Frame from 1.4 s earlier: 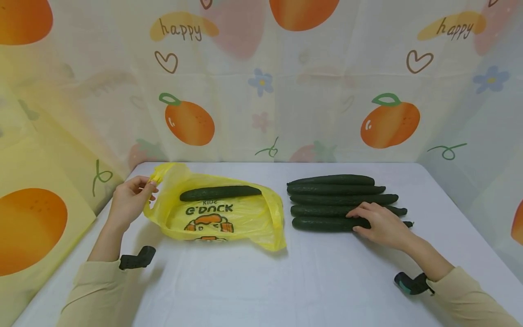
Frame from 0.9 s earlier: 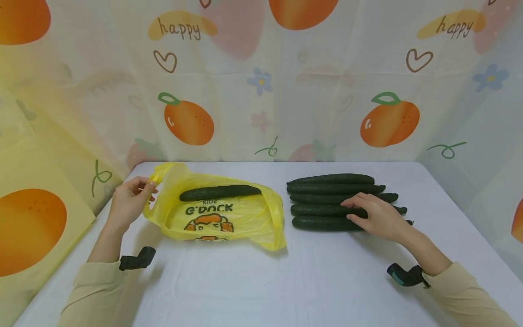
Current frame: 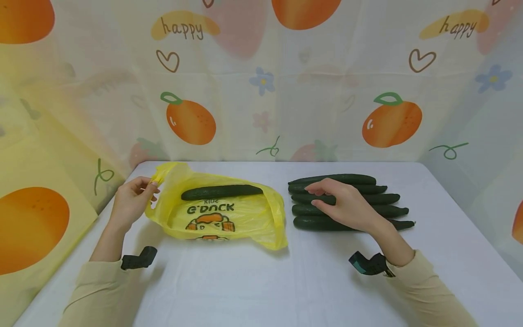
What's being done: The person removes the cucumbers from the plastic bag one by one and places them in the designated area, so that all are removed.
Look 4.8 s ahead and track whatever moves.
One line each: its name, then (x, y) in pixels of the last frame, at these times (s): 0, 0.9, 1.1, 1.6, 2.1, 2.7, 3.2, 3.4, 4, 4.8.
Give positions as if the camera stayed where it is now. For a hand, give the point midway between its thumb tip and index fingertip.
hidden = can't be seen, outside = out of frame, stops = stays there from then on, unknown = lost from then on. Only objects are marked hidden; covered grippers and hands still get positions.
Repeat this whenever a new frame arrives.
right hand: (305, 198) (243, 195) (231, 194) (213, 187) (215, 190) (223, 190) (227, 188) (226, 189) (227, 193) (227, 199)

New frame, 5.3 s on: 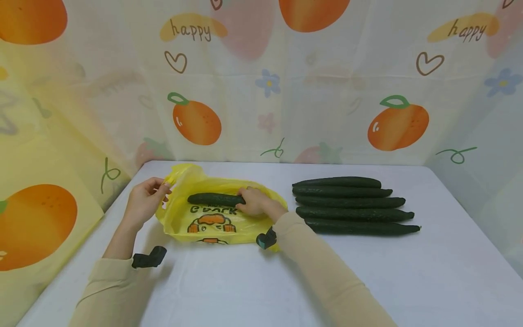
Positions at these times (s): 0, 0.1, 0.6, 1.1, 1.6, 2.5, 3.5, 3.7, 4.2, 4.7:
dark green cucumber: (225, 200) (225, 199) (219, 197) (213, 191) (204, 186) (204, 166) (283, 179) (299, 183) (332, 197) (346, 217)
right hand: (231, 200) (232, 199) (230, 197) (227, 195) (221, 191) (227, 174) (297, 183) (311, 187) (343, 202) (360, 220)

